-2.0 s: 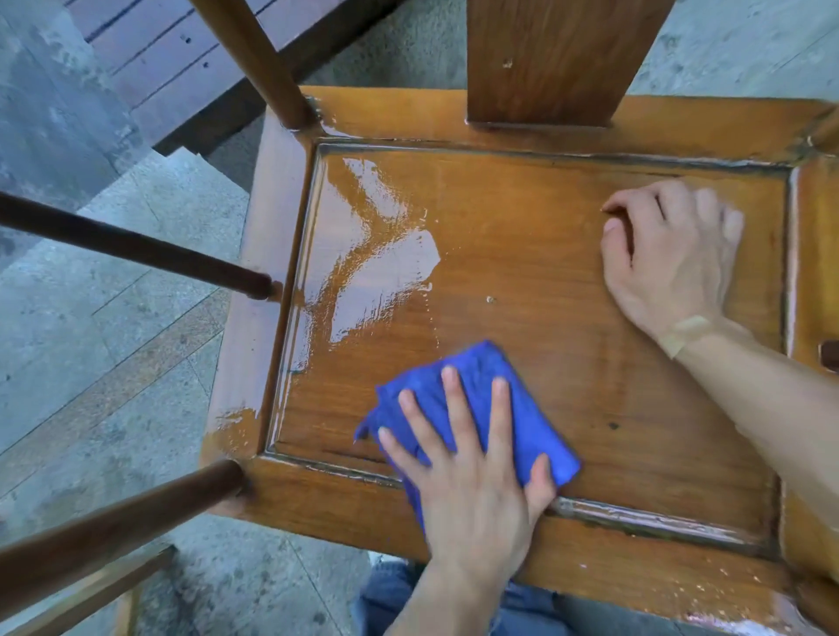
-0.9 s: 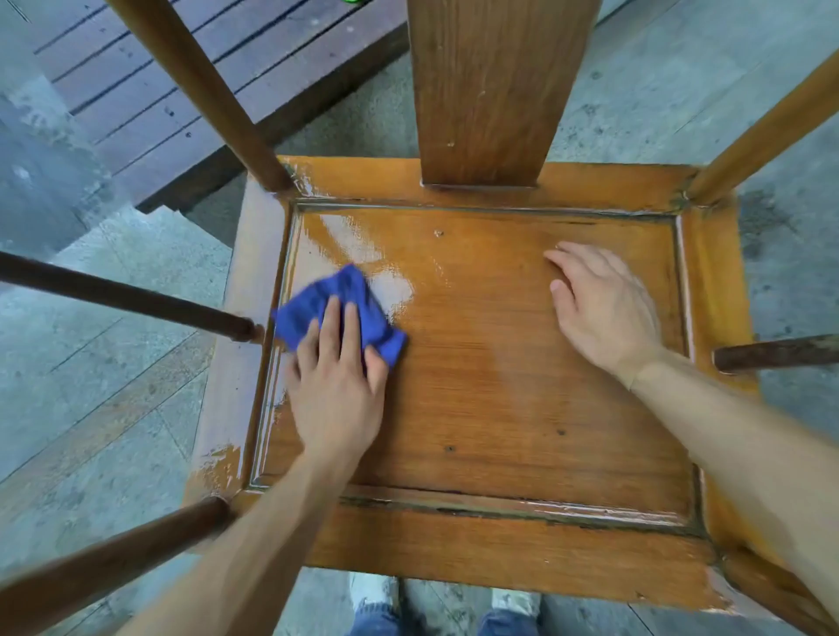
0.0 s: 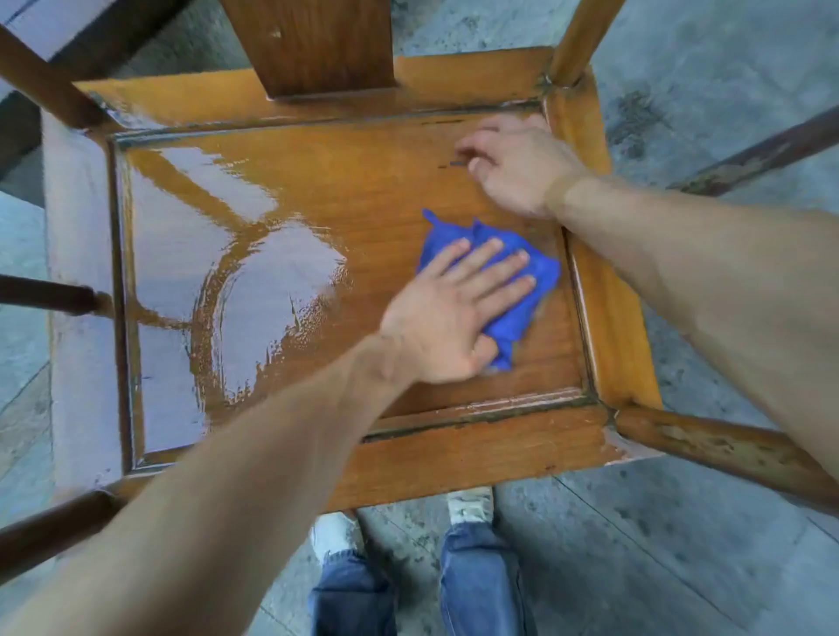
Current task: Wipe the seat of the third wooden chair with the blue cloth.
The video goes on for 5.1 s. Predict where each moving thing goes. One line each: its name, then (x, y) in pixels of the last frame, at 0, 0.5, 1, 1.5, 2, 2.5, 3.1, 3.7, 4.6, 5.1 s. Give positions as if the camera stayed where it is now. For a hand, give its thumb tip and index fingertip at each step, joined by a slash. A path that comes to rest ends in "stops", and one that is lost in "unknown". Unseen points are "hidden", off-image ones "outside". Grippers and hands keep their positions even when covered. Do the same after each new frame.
blue cloth: (490, 282) (569, 463) (321, 203) (450, 405) (429, 435) (157, 413) (441, 114) (557, 435) (181, 316) (124, 160)
left hand: (484, 339)/(520, 278) (528, 514)/(573, 487) (316, 244)/(340, 187) (451, 472)/(482, 403) (423, 488)/(453, 434) (239, 421)/(200, 368) (493, 158)/(482, 109) (563, 516)/(582, 459) (238, 341)/(218, 279) (180, 166)/(136, 123)
right hand: (474, 163)/(457, 150) (468, 217)/(464, 174) (468, 198)/(460, 167) (465, 209)/(454, 176) (450, 213)/(459, 173) (410, 268)/(413, 226) (536, 155)/(519, 139) (472, 205)/(458, 168) (370, 257)/(364, 221) (369, 253)/(364, 219)

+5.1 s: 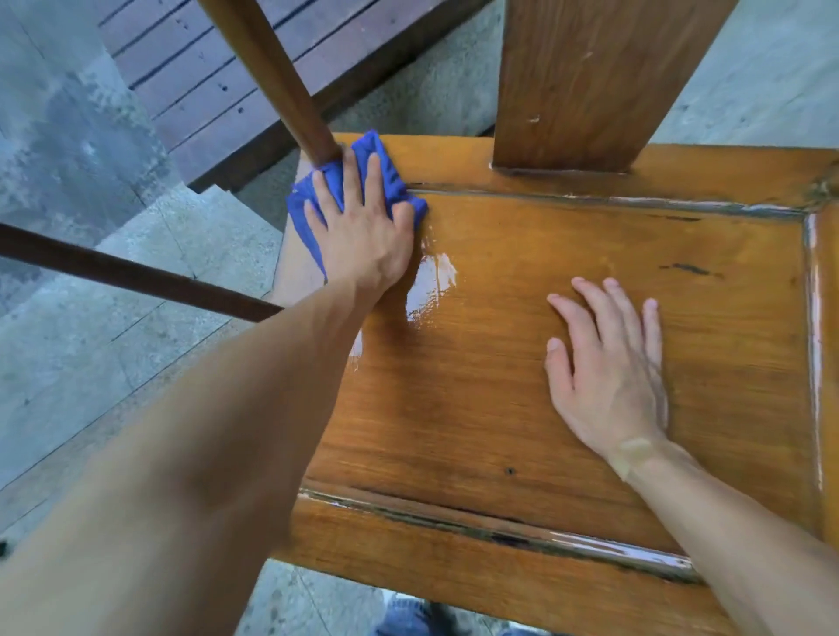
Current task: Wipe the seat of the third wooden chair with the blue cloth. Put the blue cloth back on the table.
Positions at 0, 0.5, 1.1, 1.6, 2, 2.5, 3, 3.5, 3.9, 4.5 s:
blue cloth: (354, 203) (385, 244) (473, 261) (610, 531) (395, 541) (494, 633) hidden hidden hidden hidden
left hand: (399, 217)/(371, 172) (436, 261)/(420, 206) (526, 301)/(522, 244) (592, 588)/(639, 536) (456, 571)/(430, 512) (444, 601)/(480, 496) unknown
right hand: (562, 340)/(560, 300) (561, 338)/(560, 297) (606, 327)/(591, 279) (674, 468)/(656, 419) (497, 554)/(496, 502) outside/(499, 627) unknown

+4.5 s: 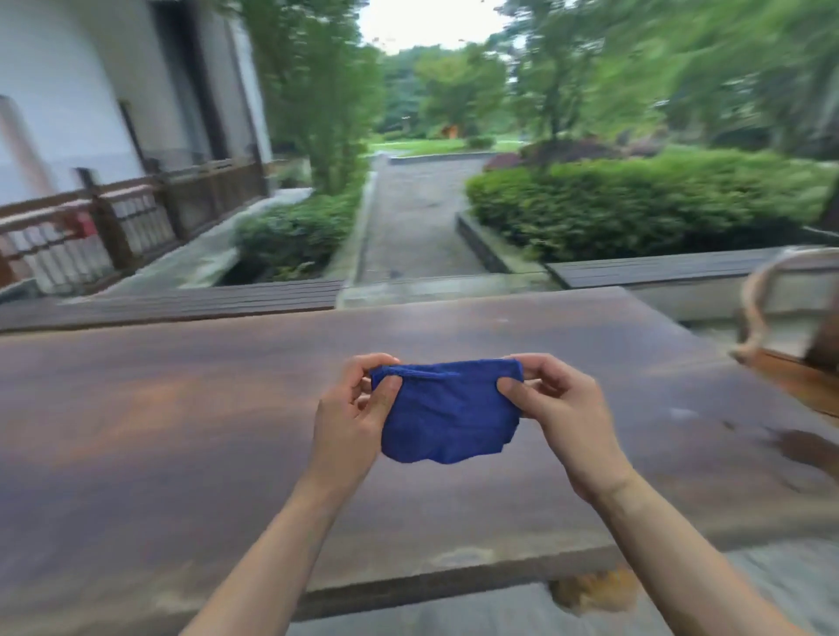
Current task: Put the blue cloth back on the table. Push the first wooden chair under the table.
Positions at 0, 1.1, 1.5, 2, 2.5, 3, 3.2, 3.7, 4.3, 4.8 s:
blue cloth: (447, 410) outside outside outside outside (838, 458) (824, 452) stops
left hand: (397, 380)/(402, 370) outside outside outside (824, 439)/(828, 435) (790, 425)/(783, 424) (830, 369)/(826, 372) outside outside outside
right hand: (502, 386)/(497, 371) outside outside outside outside outside/(832, 417) outside outside outside outside

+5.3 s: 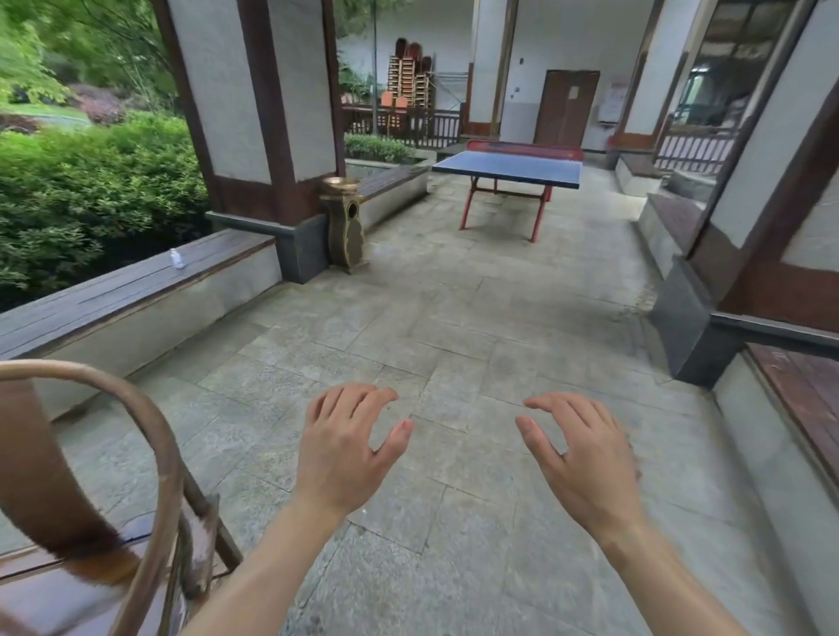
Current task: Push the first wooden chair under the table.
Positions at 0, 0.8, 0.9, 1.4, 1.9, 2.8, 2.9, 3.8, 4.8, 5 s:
wooden round-back armchair: (72, 577) (72, 577) (72, 577) (72, 577) (72, 577) (72, 577) (72, 577) (72, 577) (72, 577) (49, 584)
left hand: (402, 408)/(390, 395) (336, 258)/(325, 260) (317, 253)/(306, 256) (223, 218)/(210, 221) (125, 212)/(107, 216) outside outside (111, 460)/(114, 473) (138, 527)/(151, 536) (142, 531)/(156, 541)
right hand: (519, 411)/(520, 400) (373, 248)/(372, 251) (352, 244)/(351, 247) (261, 204)/(260, 207) (144, 195)/(138, 198) outside outside (16, 475)/(5, 493) (79, 535)/(33, 563) (83, 536)/(36, 560)

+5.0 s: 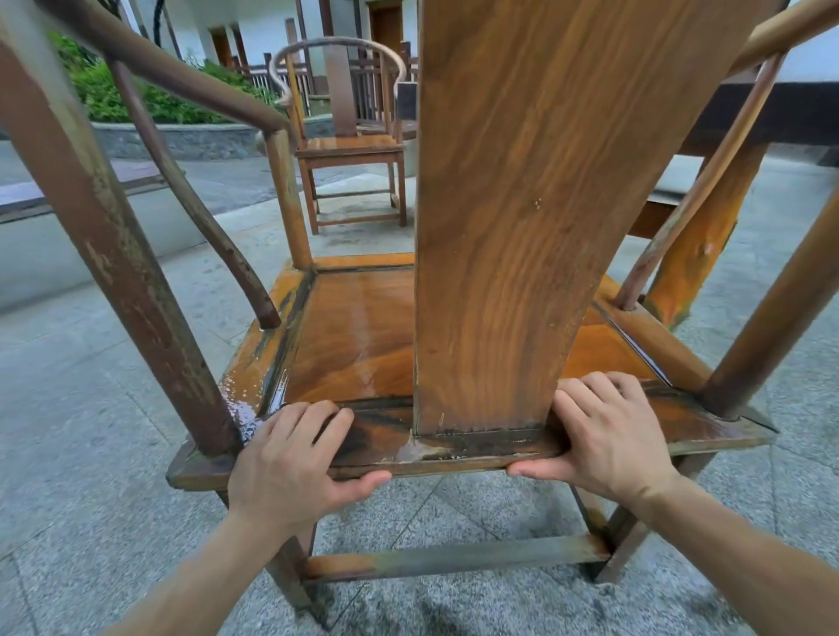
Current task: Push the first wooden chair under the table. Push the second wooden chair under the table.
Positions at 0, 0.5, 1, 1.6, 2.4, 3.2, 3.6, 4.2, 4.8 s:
wooden round-back armchair: (472, 334) (401, 287) (386, 255) (371, 240) (379, 224) (381, 190) (381, 190) (381, 190) hidden
left hand: (378, 463)/(334, 415) (330, 385)/(309, 351) (313, 330)/(314, 300) (302, 285)/(309, 261) (305, 260)/(320, 237) (143, 96)/(161, 72) outside outside outside
right hand: (503, 461)/(561, 414) (428, 403)/(488, 377) (384, 354)/(441, 338) (344, 303)/(397, 298) (345, 275)/(390, 276) (140, 90)/(189, 66) outside outside outside

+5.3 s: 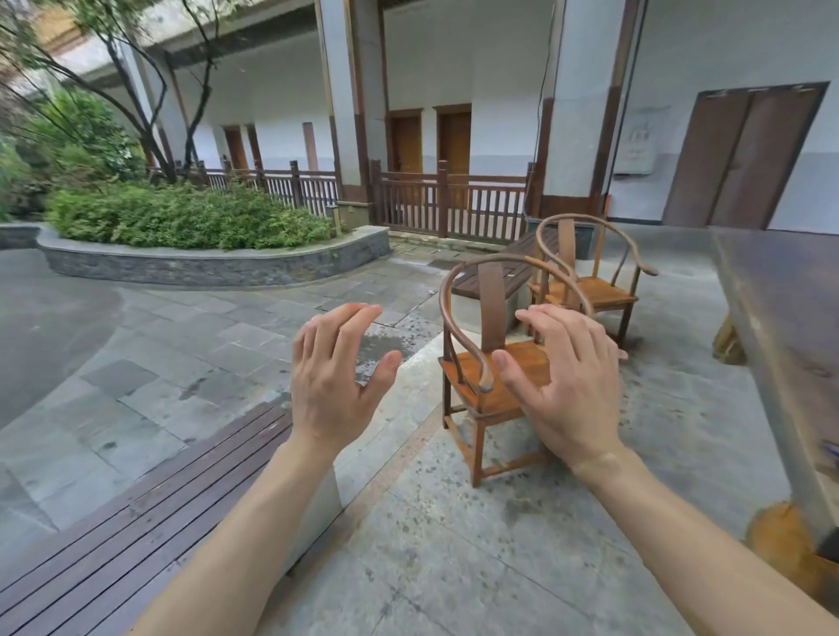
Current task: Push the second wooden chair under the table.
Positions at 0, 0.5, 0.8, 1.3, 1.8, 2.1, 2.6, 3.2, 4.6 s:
left hand: (389, 341)/(371, 307) (366, 262)/(357, 247) (365, 226)/(358, 216) (348, 219)/(345, 211) (373, 210)/(372, 210) (393, 198)/(392, 197) (431, 194)/(433, 192) (492, 196)/(498, 194) (508, 341)/(517, 342)
right hand: (505, 345)/(524, 314) (429, 264)/(442, 250) (410, 228)/(420, 218) (380, 217)/(389, 211) (397, 211)/(404, 207) (414, 199)/(419, 196) (446, 195)/(452, 193) (497, 196)/(503, 195) (473, 339)/(472, 341)

